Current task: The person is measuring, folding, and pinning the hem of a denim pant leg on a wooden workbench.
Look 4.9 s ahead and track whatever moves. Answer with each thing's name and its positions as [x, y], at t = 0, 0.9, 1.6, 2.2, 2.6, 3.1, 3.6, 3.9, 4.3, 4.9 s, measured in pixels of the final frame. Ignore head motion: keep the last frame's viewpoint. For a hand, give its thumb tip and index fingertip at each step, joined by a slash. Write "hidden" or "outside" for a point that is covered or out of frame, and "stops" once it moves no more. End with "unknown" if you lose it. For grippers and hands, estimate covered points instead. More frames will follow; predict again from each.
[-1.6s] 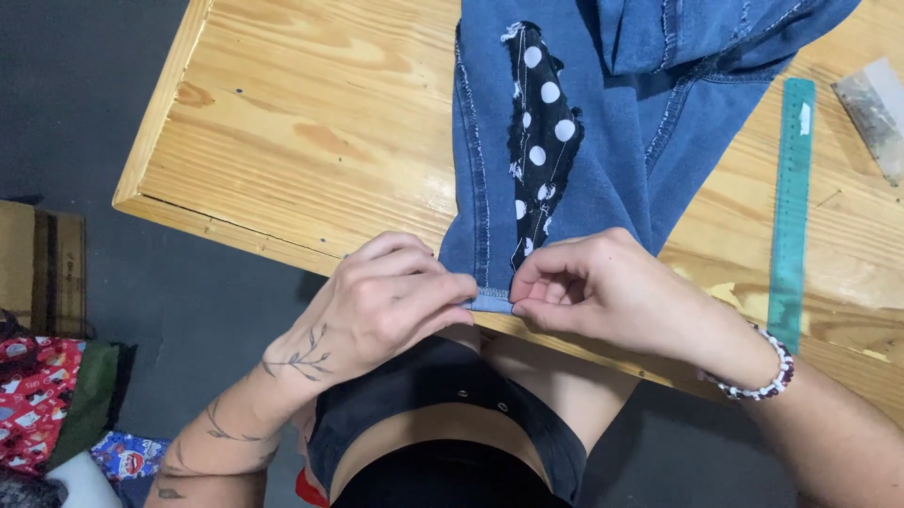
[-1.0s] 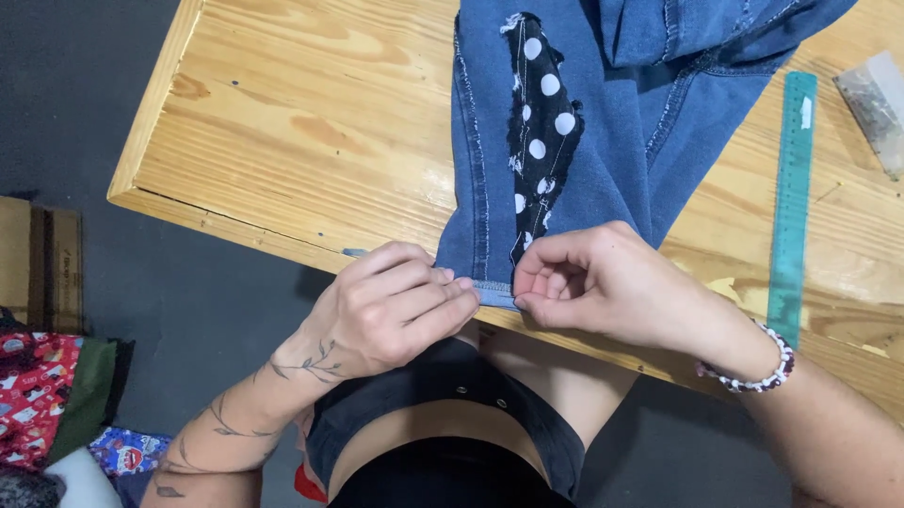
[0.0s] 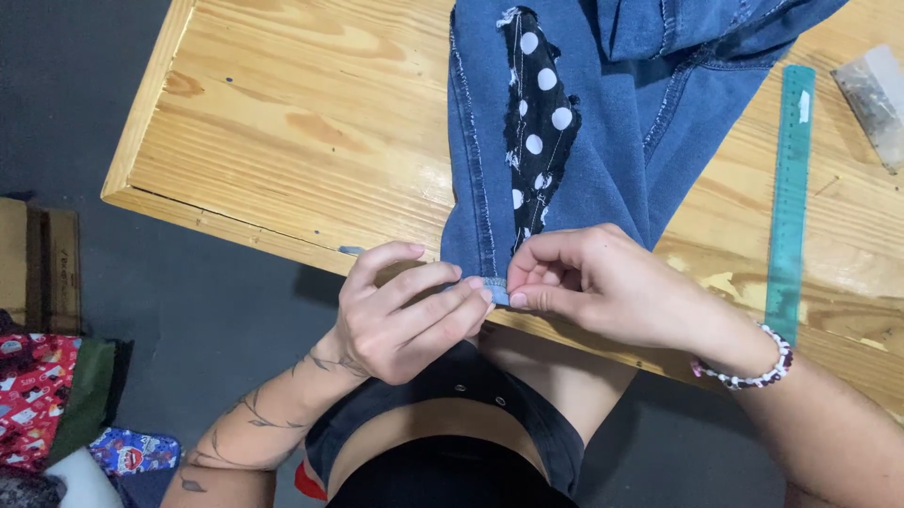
translucent teal ruler: [788, 206] [788, 206] [788, 206] [788, 206] [671, 179] [499, 140] [497, 141] [499, 143] [499, 142] [504, 150]
left hand: [478, 301]/[484, 300] [474, 293]/[478, 294] [456, 304]/[465, 296] [482, 333]/[484, 297] [469, 315]/[471, 289] [467, 310]/[469, 297] [470, 314]/[471, 296] [471, 314]/[473, 296] [472, 313]/[470, 299] [472, 317]/[471, 303]
right hand: [507, 299]/[519, 305] [494, 296]/[553, 280] [497, 332]/[546, 280] [758, 296]/[831, 234] unknown

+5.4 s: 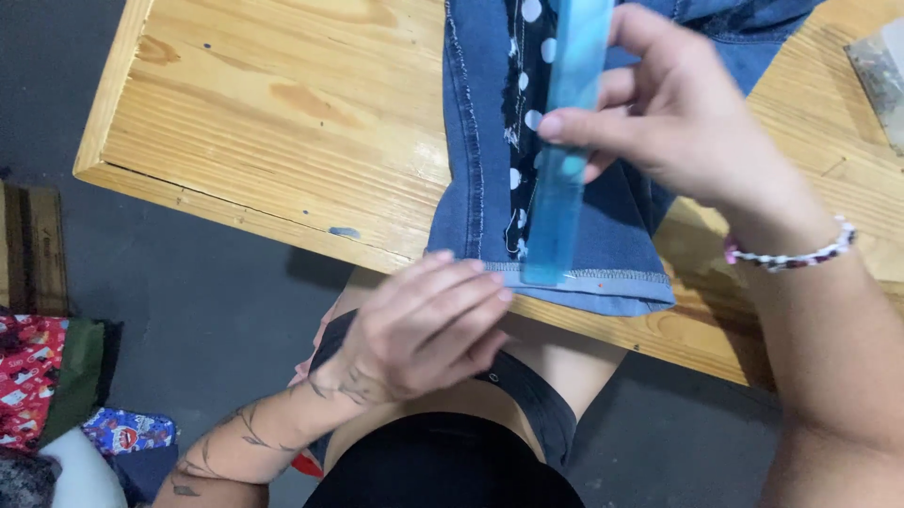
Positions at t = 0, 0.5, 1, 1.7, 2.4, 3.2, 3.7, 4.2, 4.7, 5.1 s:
translucent teal ruler: [572, 120] [599, 150] [601, 143] [563, 140] [560, 141] [742, 218] [746, 201] stops
left hand: [506, 329]/[505, 293] [509, 315]/[518, 284] [507, 321]/[514, 287] [499, 309]/[511, 282] [499, 304]/[510, 284] [514, 308]/[518, 284] [525, 306]/[535, 285] [515, 315]/[505, 301] [522, 326]/[534, 291] [529, 325]/[545, 275]
right hand: [543, 133]/[558, 74] [570, 194]/[588, 155] [577, 169]/[587, 119] [533, 173]/[580, 137] [528, 178]/[590, 144] [735, 282]/[767, 250] [592, 297]/[562, 285] [594, 296]/[547, 279] [586, 301]/[547, 281] [586, 297]/[551, 283]

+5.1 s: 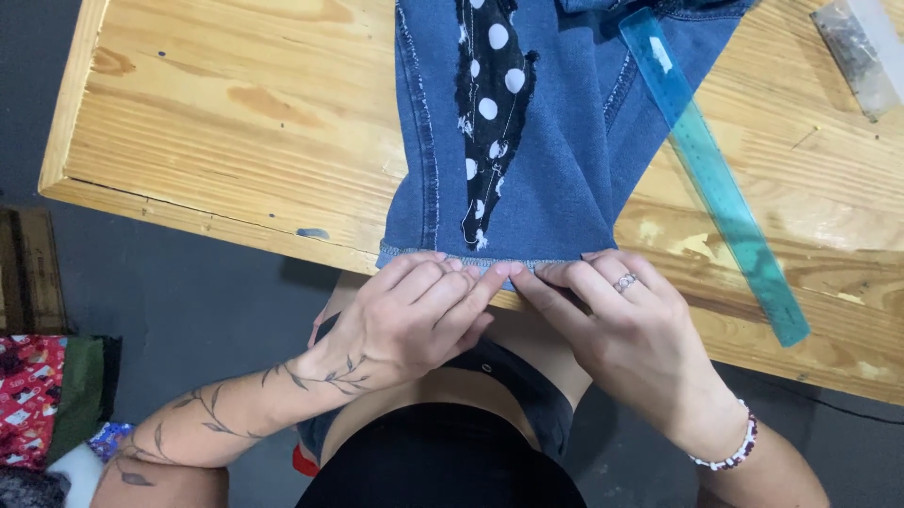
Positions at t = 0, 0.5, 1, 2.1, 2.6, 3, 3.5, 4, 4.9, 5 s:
yellow-headed sewing pin: [804, 138] [798, 144] [794, 150] [525, 279] [531, 278] [532, 281] [520, 283] [522, 276] [508, 288] [414, 265]
left hand: [495, 314]/[508, 263] [479, 296]/[509, 267] [479, 285]/[507, 268] [434, 273]/[435, 291] [479, 259]/[471, 283] [483, 264]/[474, 284] [481, 260]/[469, 286] [480, 274]/[481, 283] [494, 277]/[497, 281] [482, 282]/[488, 278]
right hand: [552, 284]/[516, 272] [817, 144]/[836, 106] [786, 139]/[806, 143] [545, 289]/[541, 294] [550, 294]/[548, 298] [552, 290]/[555, 297] [539, 291]/[533, 300] [522, 282]/[533, 290] [504, 283]/[561, 248] [521, 295]/[550, 247]

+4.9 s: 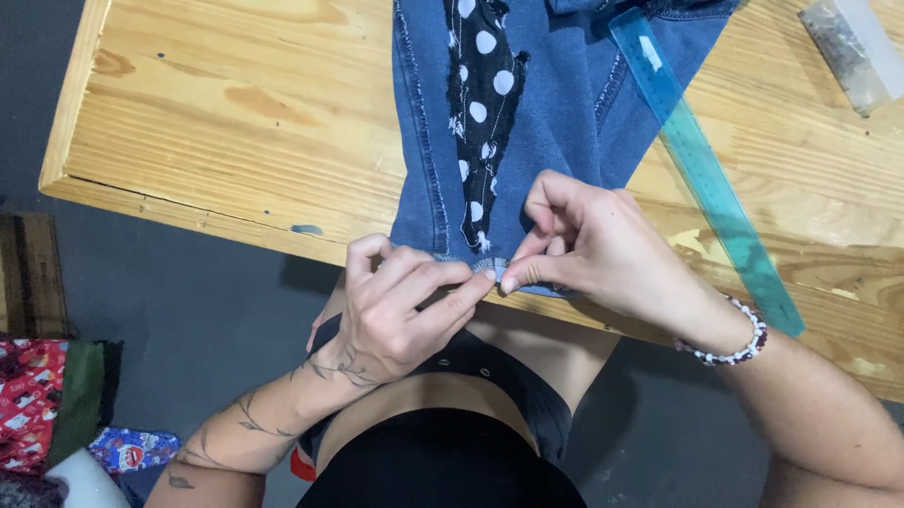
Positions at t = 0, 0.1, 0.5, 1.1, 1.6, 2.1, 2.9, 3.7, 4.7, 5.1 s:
blue denim pants with polka-dot patch: [538, 99] [542, 94] [542, 96] [535, 98] [532, 93] [530, 97] [530, 100] [521, 101] stops
yellow-headed sewing pin: [497, 278] [406, 257] stops
left hand: [486, 270]/[489, 274] [474, 275]/[480, 271] [453, 279]/[442, 270] [481, 238]/[505, 258] [418, 227]/[456, 275] [466, 259]/[475, 255] [463, 267]/[478, 269] [457, 271]/[460, 266] [462, 274]/[461, 269] [470, 276]/[466, 268]
right hand: [497, 277]/[553, 241] [514, 289]/[542, 241] [553, 278]/[570, 272] [520, 298]/[524, 301] [551, 284]/[558, 278] [482, 286]/[512, 290] [466, 290]/[536, 276] [505, 279]/[510, 286] [505, 277]/[503, 285] [492, 271]/[486, 277]

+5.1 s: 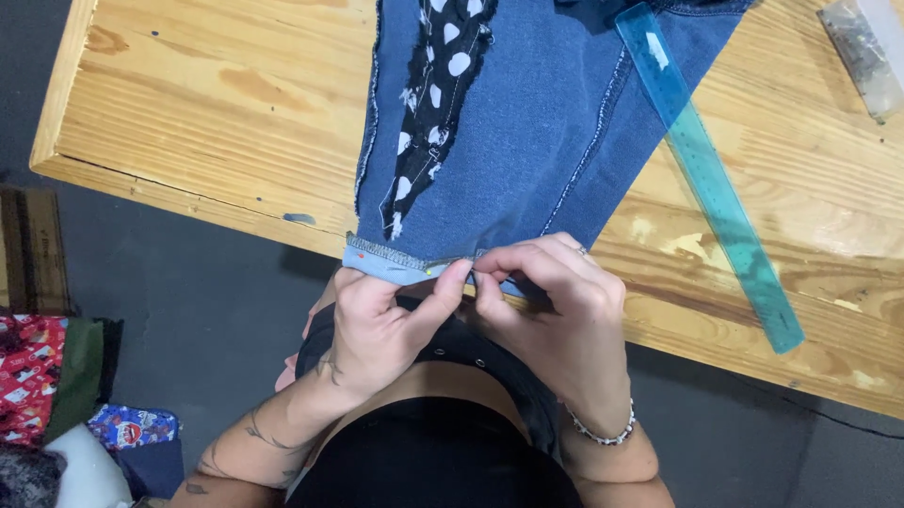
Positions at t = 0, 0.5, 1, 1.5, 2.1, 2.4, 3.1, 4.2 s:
blue denim pants with polka-dot patch: [523, 99] [517, 98] [519, 103] [517, 105] [523, 102] [536, 99] [583, 7] [579, 25]
left hand: [465, 272]/[462, 264] [444, 263]/[448, 257] [457, 272]/[467, 261] [449, 262]/[468, 264] [466, 255]/[473, 222] [596, 320]/[579, 234] [596, 319]/[557, 275] outside
right hand: [488, 267]/[481, 273] [485, 270]/[490, 283] [497, 290]/[553, 279] [510, 290]/[583, 287] [539, 309]/[579, 323] [615, 388]/[658, 398] [582, 123]/[523, 145] outside

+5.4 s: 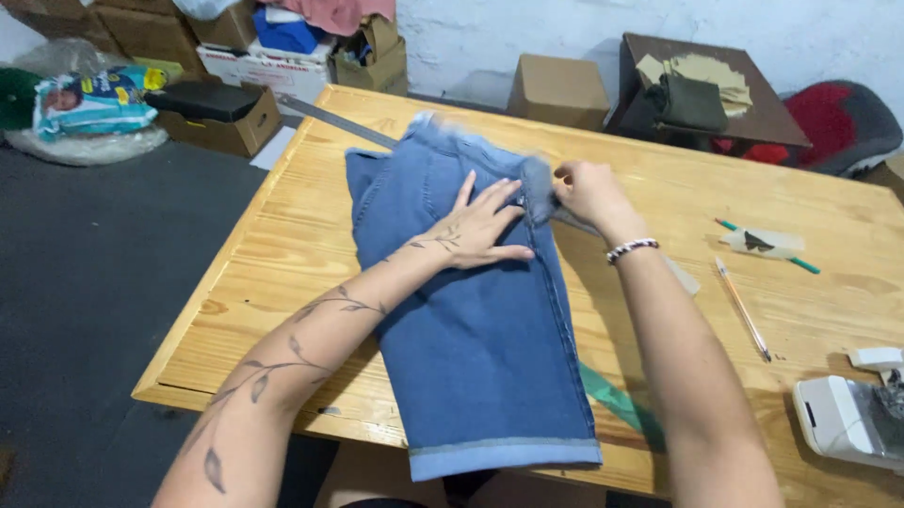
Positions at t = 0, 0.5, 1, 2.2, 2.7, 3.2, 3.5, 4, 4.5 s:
blue denim pants with polka-dot patch: [466, 275] [463, 266] [462, 266] [463, 303] [460, 306] [459, 309] stops
translucent teal ruler: [614, 399] [614, 399] [614, 399] [614, 399] [614, 399] [593, 366] [630, 331] [524, 305] [520, 314]
left hand: [535, 252]/[525, 209] [497, 291]/[497, 238] [508, 369]/[514, 332] [492, 414]/[494, 411] [504, 428]/[504, 404] [504, 429]/[507, 409] [500, 425]/[503, 408] [499, 421]/[504, 409] [495, 416]/[499, 407]
right hand: [552, 189]/[556, 178] [556, 287]/[552, 268] [597, 405]/[586, 381] [535, 407]/[527, 401] [538, 414]/[524, 403] [609, 414]/[631, 367] [695, 397]/[703, 385] [522, 325]/[526, 289] [514, 352]/[531, 322]

